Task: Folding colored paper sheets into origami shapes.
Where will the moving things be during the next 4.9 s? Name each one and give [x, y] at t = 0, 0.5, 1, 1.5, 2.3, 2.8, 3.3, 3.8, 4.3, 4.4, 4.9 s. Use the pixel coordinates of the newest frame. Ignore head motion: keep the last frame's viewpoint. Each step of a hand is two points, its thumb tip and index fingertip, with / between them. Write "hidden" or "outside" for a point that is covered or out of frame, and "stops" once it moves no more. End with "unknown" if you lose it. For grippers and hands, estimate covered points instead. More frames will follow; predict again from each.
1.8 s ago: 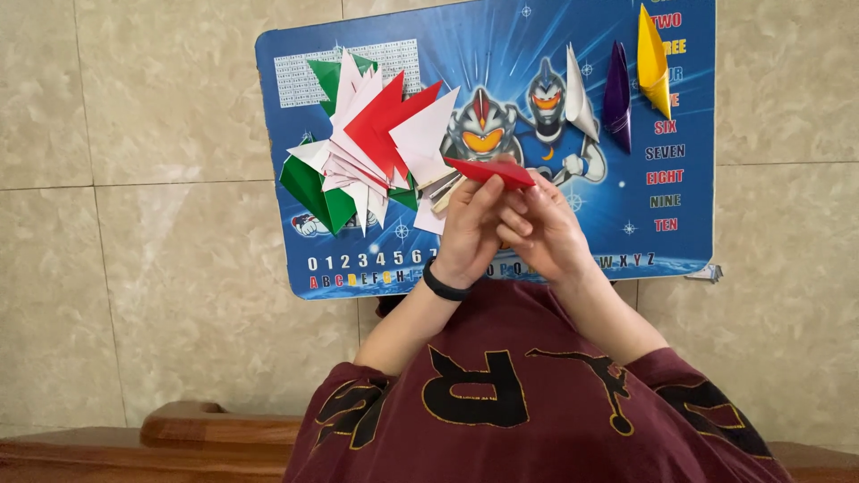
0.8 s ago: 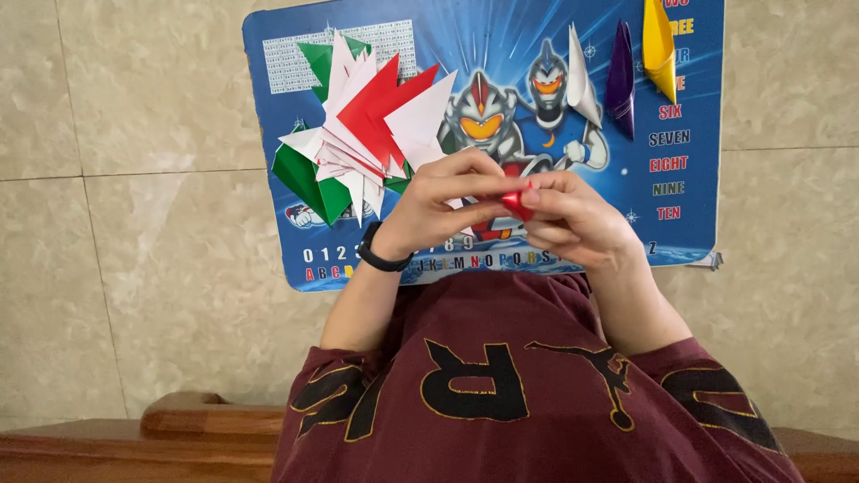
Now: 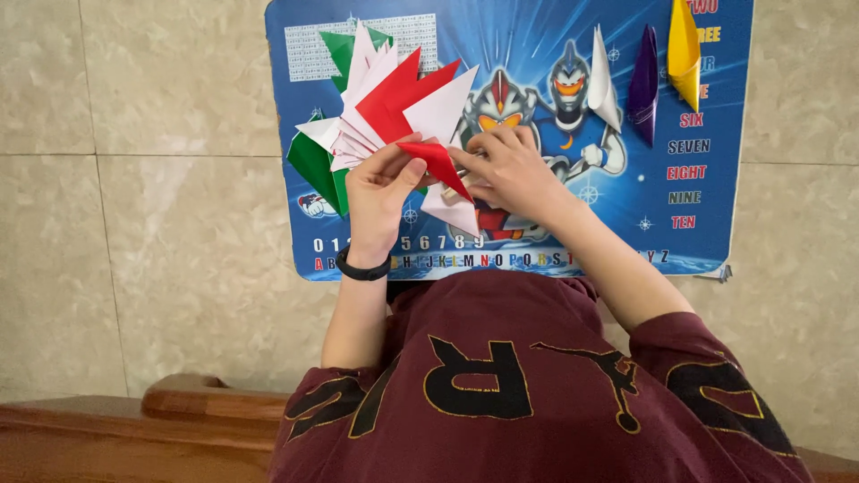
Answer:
red folded paper cone: [436, 164] [445, 159] [486, 176] [491, 185] [448, 143] [529, 175] [561, 150] [643, 108] [642, 96] [639, 95] [641, 80]
cream stapler: hidden [513, 178] [518, 195] [520, 200] [505, 197] [520, 208] stops
white paper triangle: [438, 111] [438, 111] [438, 111] [438, 111] [438, 111] [438, 111] [438, 111] [438, 111] [438, 111] [438, 111] [466, 118]
left hand: [426, 161]/[418, 132] [433, 161]/[425, 130] [481, 187]/[482, 159] [508, 223]/[498, 173] [411, 148]/[417, 130] [504, 180]/[514, 151] [540, 189]/[538, 155] [516, 178]/[510, 138] [451, 164]/[447, 132] [452, 163]/[447, 134] [476, 143]/[457, 103]
right hand: [471, 187]/[452, 150] [500, 207]/[503, 157] [502, 222]/[498, 176] [505, 220]/[509, 186] [502, 204]/[505, 177] [513, 208]/[505, 200] [529, 194]/[540, 187] [610, 157]/[659, 106] [637, 128]/[660, 72] [638, 127]/[655, 91] [638, 115]/[653, 77]

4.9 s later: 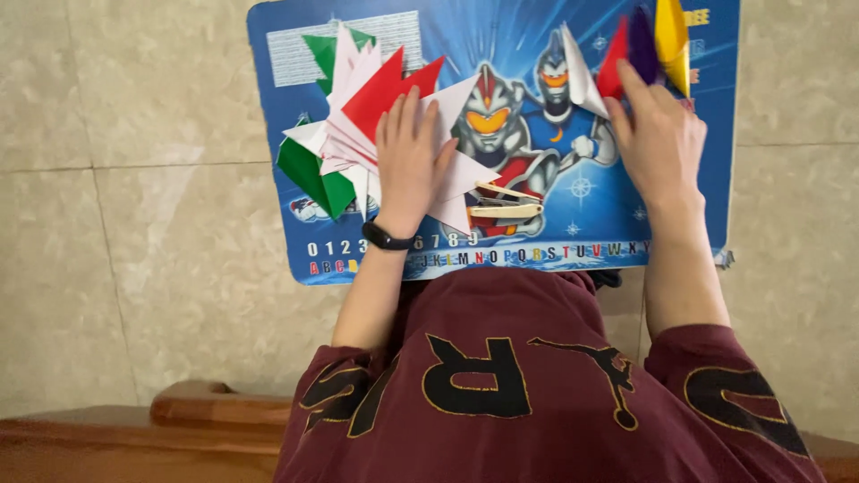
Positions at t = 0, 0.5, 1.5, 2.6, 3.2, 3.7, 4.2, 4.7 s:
red folded paper cone: [613, 63] [615, 44] stops
red paper triangle: [413, 85] [411, 97] [428, 99] [514, 126] [552, 127] [552, 139] [548, 165] [533, 147]
red paper triangle: [374, 97] [374, 97] [374, 97] [374, 97] [407, 105] [409, 115] [500, 158] [492, 158]
white paper triangle: [444, 114] [431, 161] [465, 164] [440, 169] [432, 156] stops
left hand: [456, 139]/[433, 100] [424, 129]/[427, 108] [422, 126]/[414, 123] [456, 155]/[461, 141] [426, 131]/[413, 91] [419, 126]/[406, 132] [498, 140]/[510, 162] [455, 143]/[503, 163]
right hand: [615, 98]/[626, 59] [538, 159]/[533, 153] [579, 83]/[598, 45] [527, 130]/[530, 126] [566, 126]/[564, 122] [569, 133]/[572, 158] [544, 181]/[532, 182] [510, 159]/[553, 96]

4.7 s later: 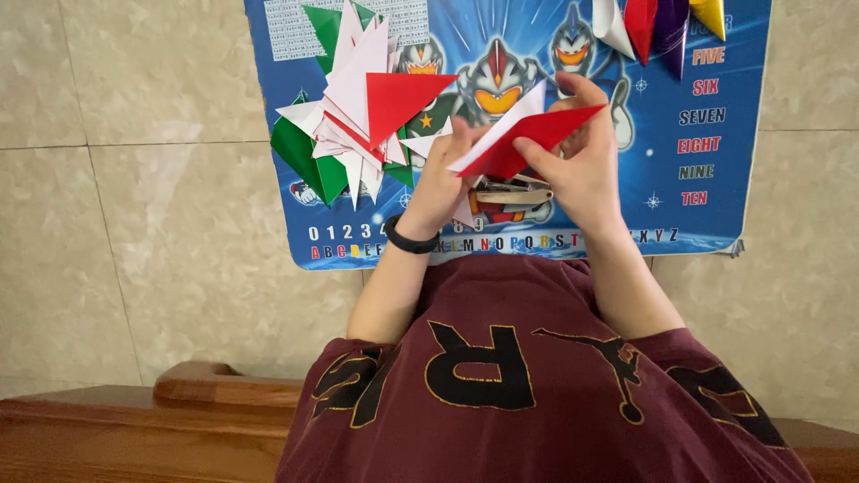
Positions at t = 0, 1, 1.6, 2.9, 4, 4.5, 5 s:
red paper triangle: [540, 133] [528, 136] [529, 131] [521, 131] [524, 121] [539, 128] [551, 136]
red paper triangle: [494, 145] [529, 141] [523, 135] [520, 131] [524, 121] [539, 127] [551, 136]
left hand: [455, 124]/[507, 148] [517, 139]/[507, 129] [505, 137]/[498, 128] [494, 136]/[491, 126] [478, 119]/[464, 74] [544, 147]/[532, 144] [530, 141]/[528, 142]
right hand: [514, 143]/[564, 76] [560, 101]/[566, 107] [573, 103]/[570, 114] [556, 108]/[563, 110] [567, 121]/[573, 113] [562, 133]/[567, 123] [561, 134]/[566, 130]

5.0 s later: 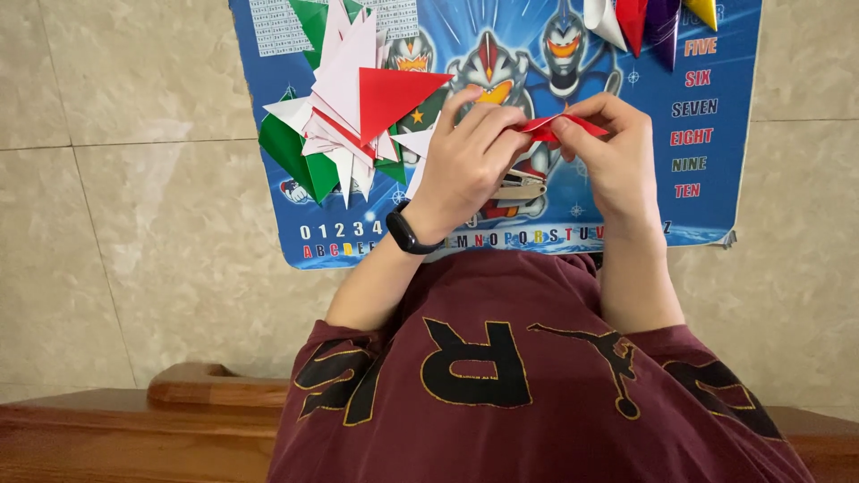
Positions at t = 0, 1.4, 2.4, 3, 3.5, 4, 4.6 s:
left hand: [525, 135]/[524, 135] [527, 142]/[527, 138] [530, 153]/[540, 128] [529, 150]/[536, 125] [517, 140]/[524, 119] [527, 146]/[529, 116] [525, 143]/[532, 117]
right hand: [558, 126]/[563, 121] [564, 116]/[564, 109] [586, 111]/[582, 103] [585, 105]/[583, 103] [646, 77]/[633, 80] [599, 94]/[598, 115] [603, 93]/[600, 110]

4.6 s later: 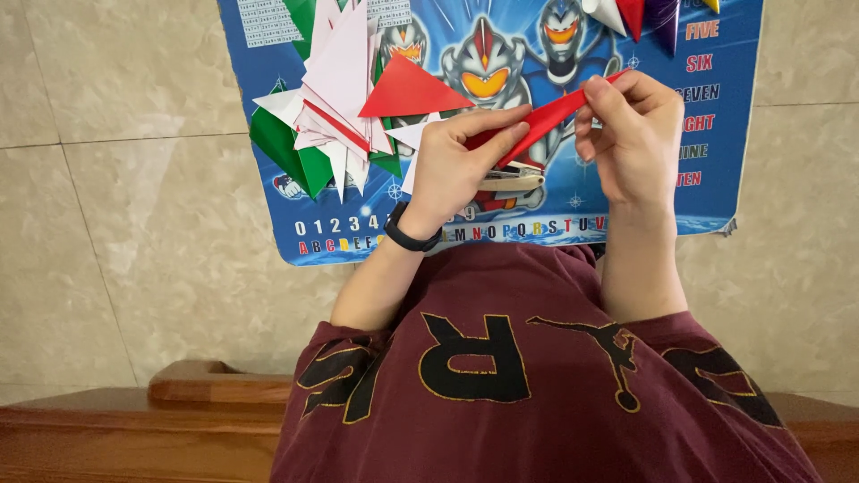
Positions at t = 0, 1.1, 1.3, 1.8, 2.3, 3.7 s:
red paper triangle: [540, 122] [515, 158] [508, 120] [449, 88] [487, 127] [493, 122]
red paper triangle: [540, 122] [515, 158] [508, 120] [449, 88] [487, 127] [493, 122]
left hand: [519, 133]/[526, 107] [560, 109]/[557, 112] [524, 60]/[524, 47] [438, 11]/outside [453, 38]/[459, 26] [492, 123]/[499, 111]
right hand: [598, 81]/[596, 99] [547, 137]/[539, 129] [523, 146]/[527, 149] [509, 145]/[506, 142] [508, 136]/[508, 144] [513, 135]/[511, 123]

